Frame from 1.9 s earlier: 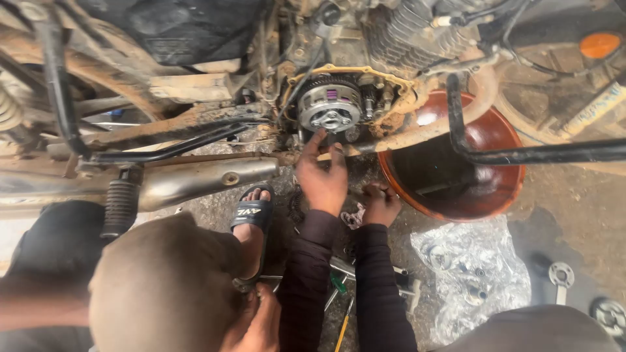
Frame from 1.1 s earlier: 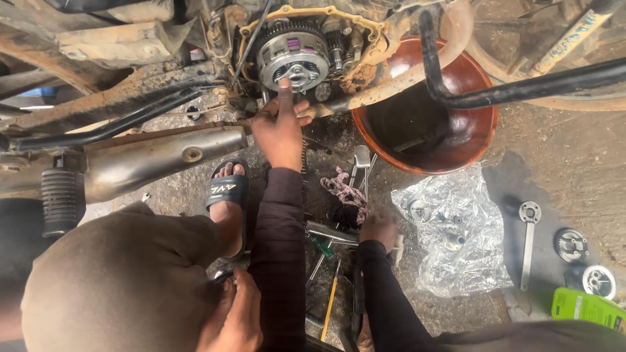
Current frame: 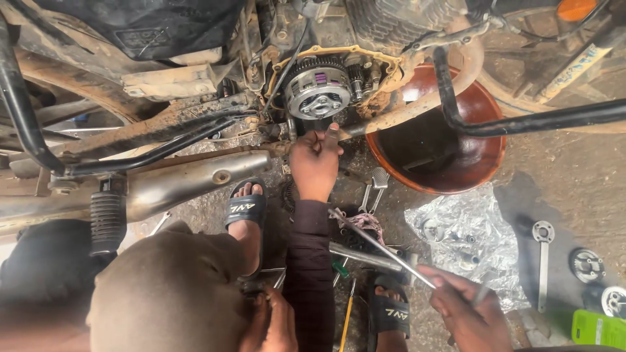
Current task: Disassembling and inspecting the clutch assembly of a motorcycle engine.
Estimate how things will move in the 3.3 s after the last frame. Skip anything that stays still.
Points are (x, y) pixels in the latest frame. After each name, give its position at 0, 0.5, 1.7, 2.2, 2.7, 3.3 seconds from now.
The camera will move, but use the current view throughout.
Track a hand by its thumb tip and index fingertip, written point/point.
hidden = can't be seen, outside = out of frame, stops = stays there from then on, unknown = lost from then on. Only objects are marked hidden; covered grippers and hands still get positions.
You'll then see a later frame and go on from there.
T-handle socket wrench: (403, 265) (352, 209) (355, 178) (340, 154) (352, 209) (347, 199)
left hand: (334, 126)/(334, 144) (318, 121)/(344, 130) (337, 124)/(341, 117) (327, 123)/(328, 115) (328, 143)/(333, 140) (333, 141)/(336, 124)
right hand: (436, 286)/(425, 273) (367, 270)/(370, 236) unknown

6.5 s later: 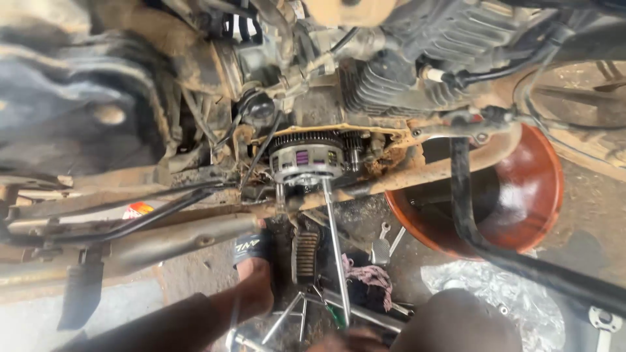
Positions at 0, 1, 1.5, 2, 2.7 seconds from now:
T-handle socket wrench: hidden hidden hidden (333, 240) (318, 317)

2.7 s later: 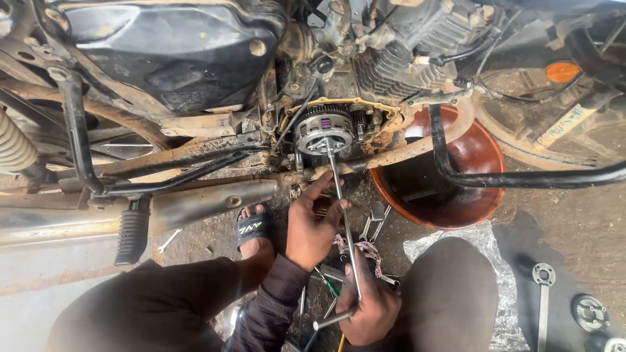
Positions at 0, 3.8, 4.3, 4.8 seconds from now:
T-handle socket wrench: (347, 230) (354, 194) (336, 226) (332, 222)
left hand: (343, 205)/(332, 171) (377, 253)/(382, 238) (338, 209)/(325, 175) (336, 212)/(323, 177)

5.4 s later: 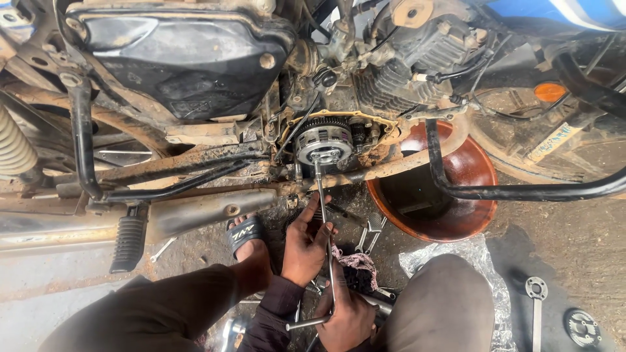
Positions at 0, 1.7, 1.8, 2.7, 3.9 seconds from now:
T-handle socket wrench: (327, 235) hidden (322, 237) (331, 264) (335, 257)

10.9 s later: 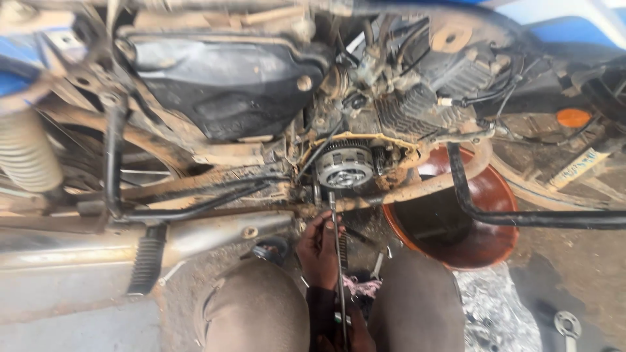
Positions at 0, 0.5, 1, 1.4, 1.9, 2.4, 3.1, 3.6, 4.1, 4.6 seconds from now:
T-handle socket wrench: (339, 269) (338, 268) (336, 269) (341, 280) (382, 272) (396, 276) (382, 294) (381, 299) (381, 302) (375, 306)
round metal clutch assembly: (344, 167) (344, 167) (344, 167) (344, 167) (344, 167) (343, 164) (341, 162) (350, 163) stops
left hand: (329, 224)/(330, 212) (328, 224)/(329, 211) (328, 223)/(329, 212) (334, 221)/(329, 208) (360, 180)/(302, 167) (346, 182)/(314, 158) (356, 179)/(316, 155) (364, 171)/(344, 146) (354, 172)/(346, 149) (353, 174)/(338, 150)

